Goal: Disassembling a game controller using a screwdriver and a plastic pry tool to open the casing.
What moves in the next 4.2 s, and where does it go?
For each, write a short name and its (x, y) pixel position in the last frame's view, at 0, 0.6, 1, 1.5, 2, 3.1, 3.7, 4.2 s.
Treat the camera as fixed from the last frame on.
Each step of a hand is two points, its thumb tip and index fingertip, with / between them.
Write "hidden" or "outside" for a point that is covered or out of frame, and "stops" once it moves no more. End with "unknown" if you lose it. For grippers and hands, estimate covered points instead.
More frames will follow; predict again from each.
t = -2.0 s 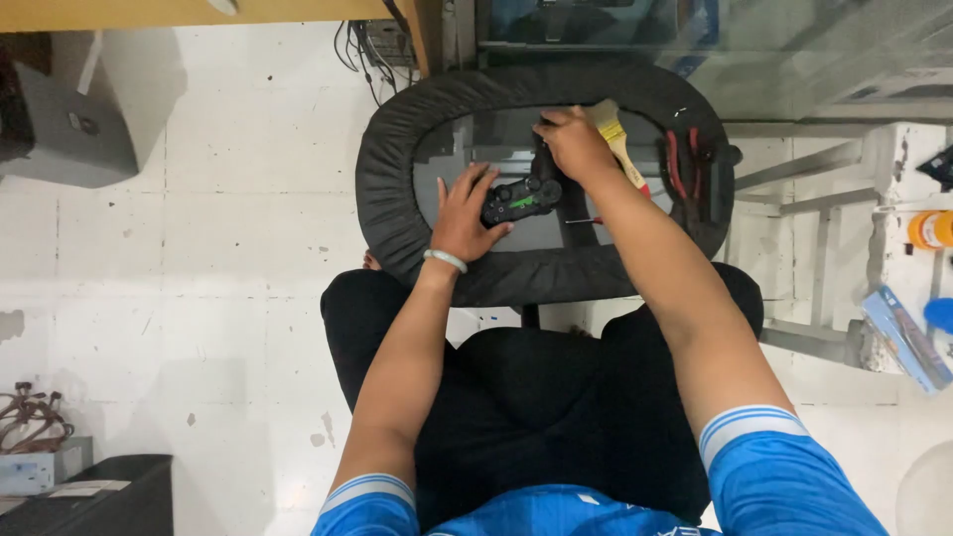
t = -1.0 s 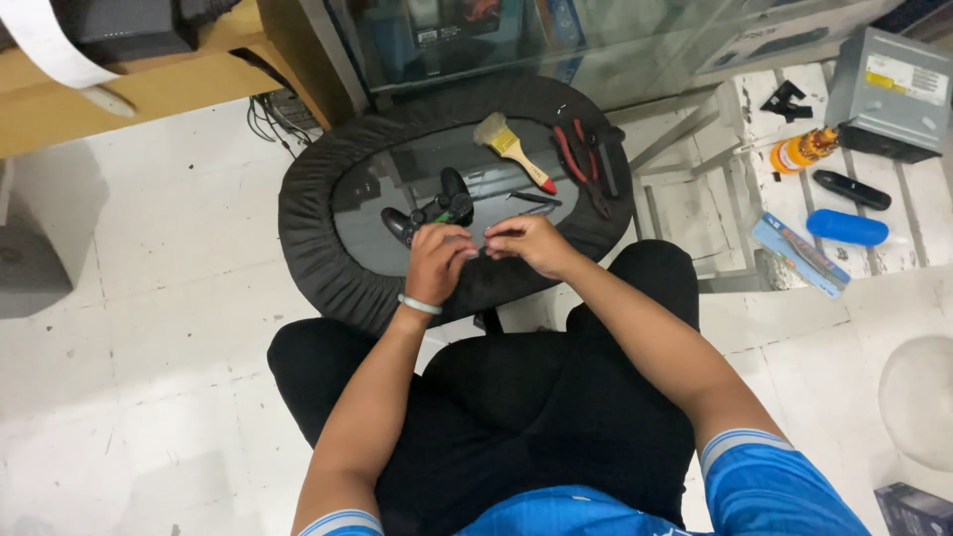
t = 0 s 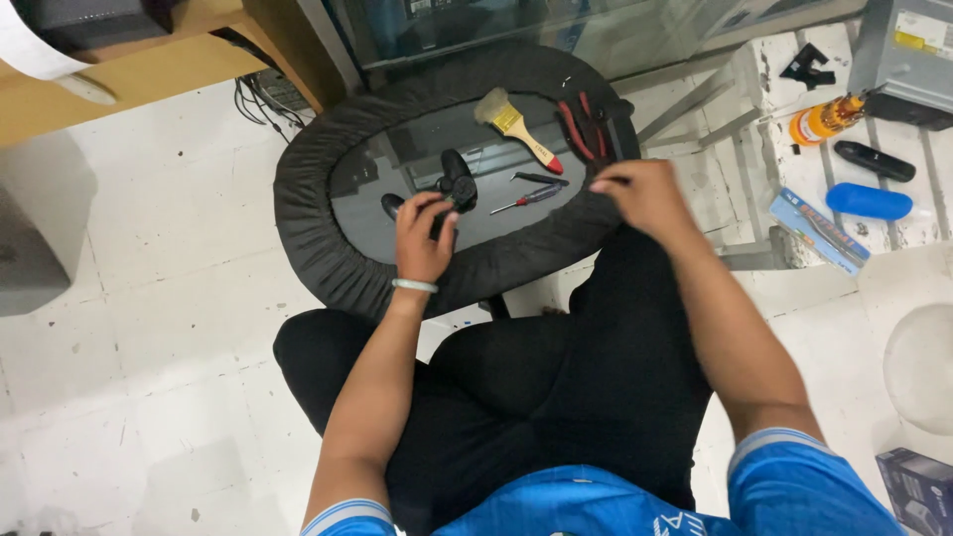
black game controller: (439, 197) (438, 199) (436, 199) (441, 192) (424, 185) (460, 196) stops
small screwdriver with red collar: (530, 198) (530, 198) (530, 198) (530, 198) (514, 190) (515, 165) (518, 167) (508, 179)
left hand: (454, 212)/(450, 206) (430, 242)/(418, 191) (433, 237)/(411, 191) (438, 211)/(422, 198) (361, 199)/(425, 200) (405, 200)/(460, 208) (420, 203)/(461, 203) (469, 233)/(432, 176)
right hand: (590, 187)/(592, 181) (804, 174)/(806, 187) (816, 180)/(818, 185) (564, 189)/(560, 173) (529, 194)/(525, 185) (515, 170)/(493, 157) (517, 170)/(496, 157) (497, 187)/(491, 171)

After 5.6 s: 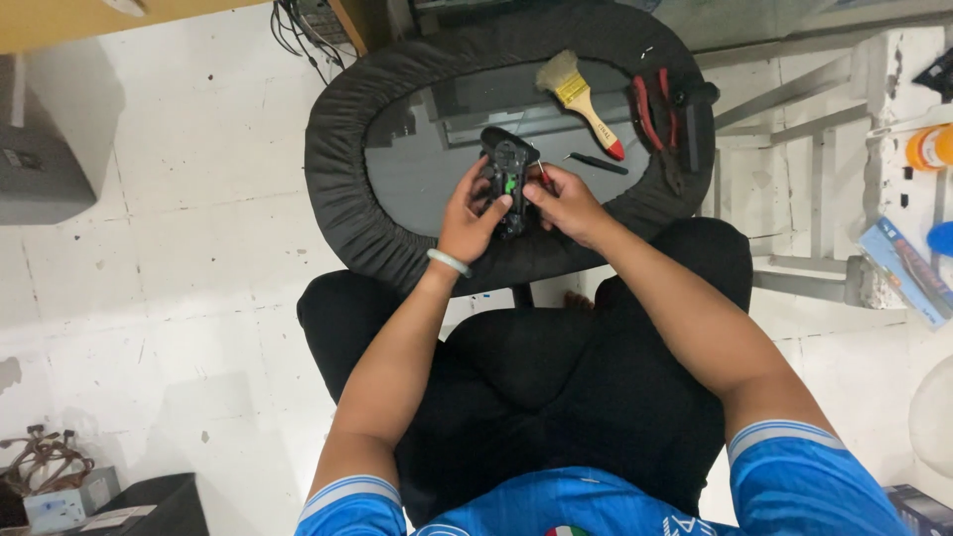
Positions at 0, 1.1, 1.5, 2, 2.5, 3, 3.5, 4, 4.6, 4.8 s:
black game controller: (508, 180) (491, 170) (497, 181) (518, 173) (514, 187) (515, 187) (516, 194) (514, 198) (508, 205) (512, 207)
small screwdriver with red collar: (546, 180) (549, 171) (558, 163) (582, 150) (574, 162) (566, 157) (567, 157) (569, 163) (557, 175) (562, 173)
left hand: (510, 197)/(485, 155) (482, 189)/(459, 173) (491, 200)/(478, 171) (465, 190)/(460, 145) (471, 209)/(471, 162) (461, 186)/(468, 151) (467, 192)/(458, 150) (479, 200)/(460, 162) (479, 202)/(456, 171) (483, 205)/(463, 174)
right hand: (523, 187)/(519, 179) (530, 192)/(523, 166) (552, 176)/(530, 158) (560, 166)/(555, 130) (561, 164)/(549, 153) (555, 169)/(544, 144) (536, 185)/(546, 146) (547, 179)/(541, 153) (532, 208)/(528, 161) (536, 207)/(531, 161)

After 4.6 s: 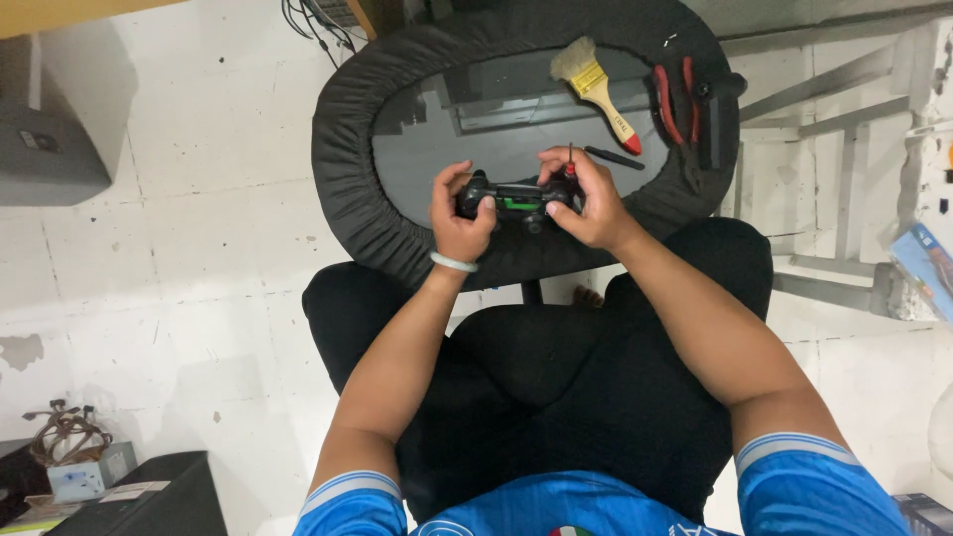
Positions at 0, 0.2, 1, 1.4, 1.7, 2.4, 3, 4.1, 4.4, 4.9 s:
black game controller: (518, 199) (522, 201) (518, 189) (521, 163) (524, 168) (517, 158) (488, 139) (540, 181) (553, 184) (513, 187)
small screwdriver with red collar: (570, 170) (575, 167) (584, 153) (586, 145) (591, 144) (612, 132) (583, 140) (656, 128) (615, 126) (590, 145)
left hand: (488, 196)/(465, 163) (492, 199)/(472, 166) (482, 187)/(459, 153) (472, 169)/(474, 141) (488, 172)/(493, 163) (481, 171)/(482, 167) (480, 174)/(454, 141) (502, 207)/(529, 195) (520, 208)/(543, 205) (501, 176)/(468, 146)
right hand: (543, 204)/(541, 154) (547, 203)/(544, 155) (560, 179)/(557, 140) (568, 151)/(560, 135) (571, 147)/(564, 140) (608, 133)/(610, 127) (581, 141)/(583, 137) (634, 114)/(651, 111) (604, 120)/(592, 112) (586, 137)/(569, 126)

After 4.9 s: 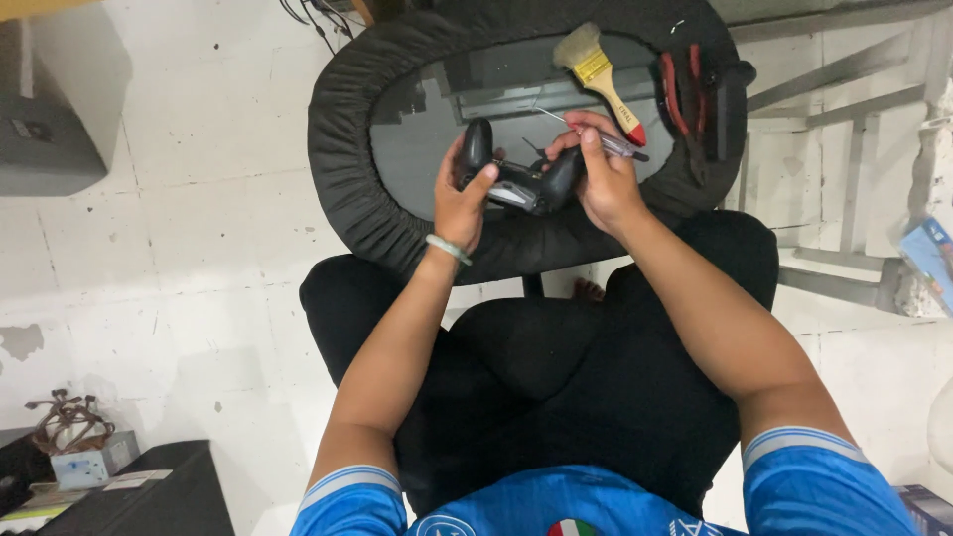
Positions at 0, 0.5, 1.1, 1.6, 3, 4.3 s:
black game controller: (515, 179) (497, 192) (494, 191) (493, 179) (507, 178) (530, 176)
small screwdriver with red collar: (594, 136) (572, 172) (562, 187) (633, 119) (534, 186) (562, 161)
left hand: (503, 167)/(469, 136) (487, 170)/(465, 137) (486, 169)/(461, 134) (473, 165)/(451, 145) (476, 164)/(476, 136) (538, 203)/(505, 138)
right hand: (591, 127)/(573, 115) (568, 160)/(566, 166) (544, 185)/(548, 185) (641, 116)/(631, 116) (502, 218)/(535, 198) (530, 187)/(553, 180)

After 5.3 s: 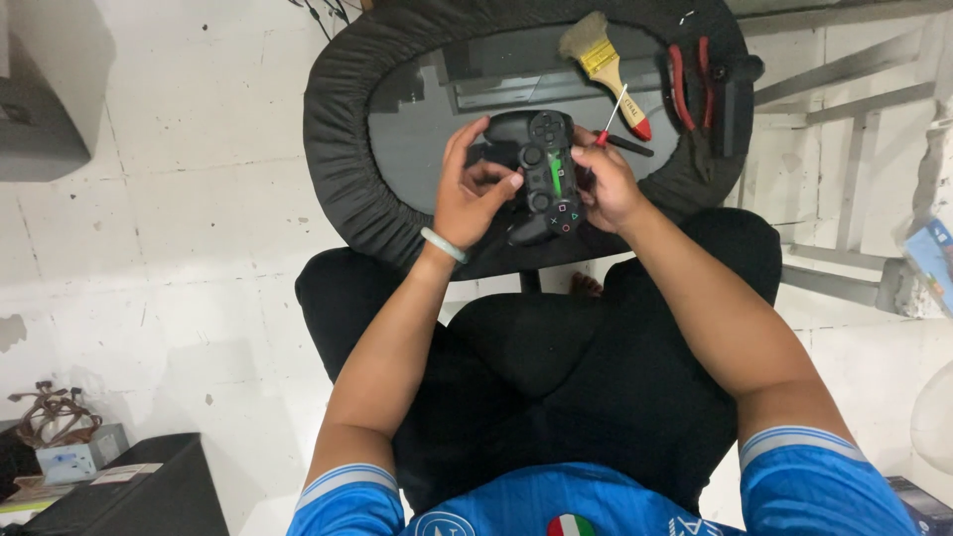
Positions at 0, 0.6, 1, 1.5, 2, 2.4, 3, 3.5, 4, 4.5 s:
black game controller: (545, 173) (538, 191) (533, 186) (523, 174) (532, 170) (526, 165) (527, 136) (522, 138) (512, 151) (511, 162)
small screwdriver with red collar: (603, 137) (578, 152) (573, 152) (586, 141) (582, 149) (593, 128) (612, 136) (601, 151) (590, 175) (582, 186)
left hand: (516, 178)/(485, 119) (506, 180)/(471, 152) (509, 177)/(468, 155) (506, 184)/(454, 156) (473, 165)/(471, 126) (466, 149)/(458, 121) (479, 151)/(467, 115) (479, 169)/(469, 121) (481, 173)/(458, 138) (490, 186)/(476, 152)
right hand: (569, 150)/(553, 130) (552, 162)/(523, 159) (553, 158)/(530, 156) (557, 149)/(542, 161) (570, 164)/(548, 192) (572, 137)/(546, 171) (578, 131)/(568, 111) (565, 146)/(577, 92) (549, 161)/(556, 113) (545, 171)/(549, 134)

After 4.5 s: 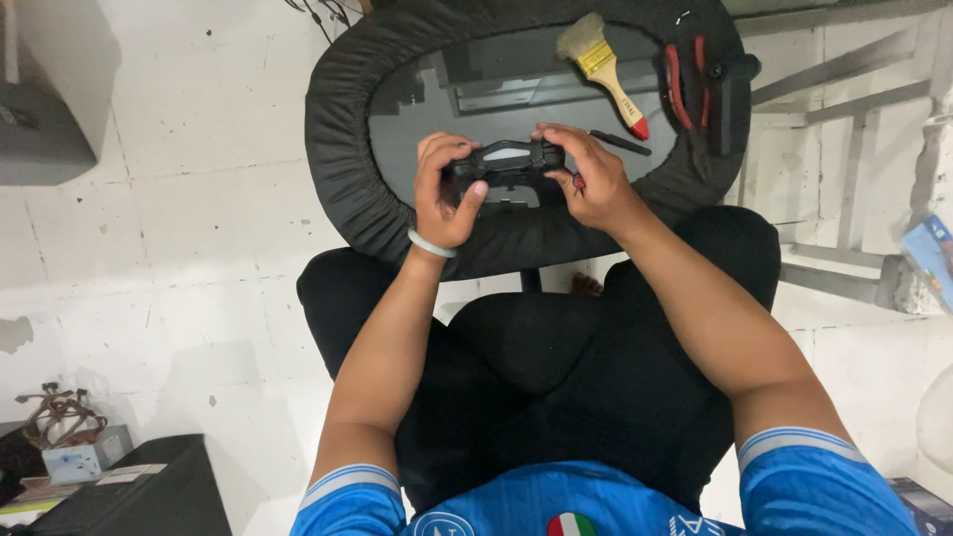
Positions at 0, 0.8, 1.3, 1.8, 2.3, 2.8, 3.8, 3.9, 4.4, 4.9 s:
black game controller: (506, 159) (498, 170) (499, 171) (500, 152) (473, 161) (453, 155) stops
small screwdriver with red collar: (578, 183) (572, 195) (572, 198) (566, 168) (555, 149) (526, 164) (546, 145) (548, 146) (542, 158) (539, 155)
left hand: (486, 184)/(471, 150) (436, 202)/(468, 162) (443, 200)/(463, 150) (450, 144)/(442, 111) (430, 133)/(426, 126) (512, 165)/(505, 146) (503, 168)/(520, 153) (509, 169)/(518, 150) stops
right hand: (541, 168)/(544, 132) (540, 174)/(538, 142) (546, 180)/(549, 140) (537, 169)/(564, 102) (552, 170)/(563, 147) (532, 177)/(530, 157) (549, 154)/(545, 138) (552, 154)/(548, 137) stops

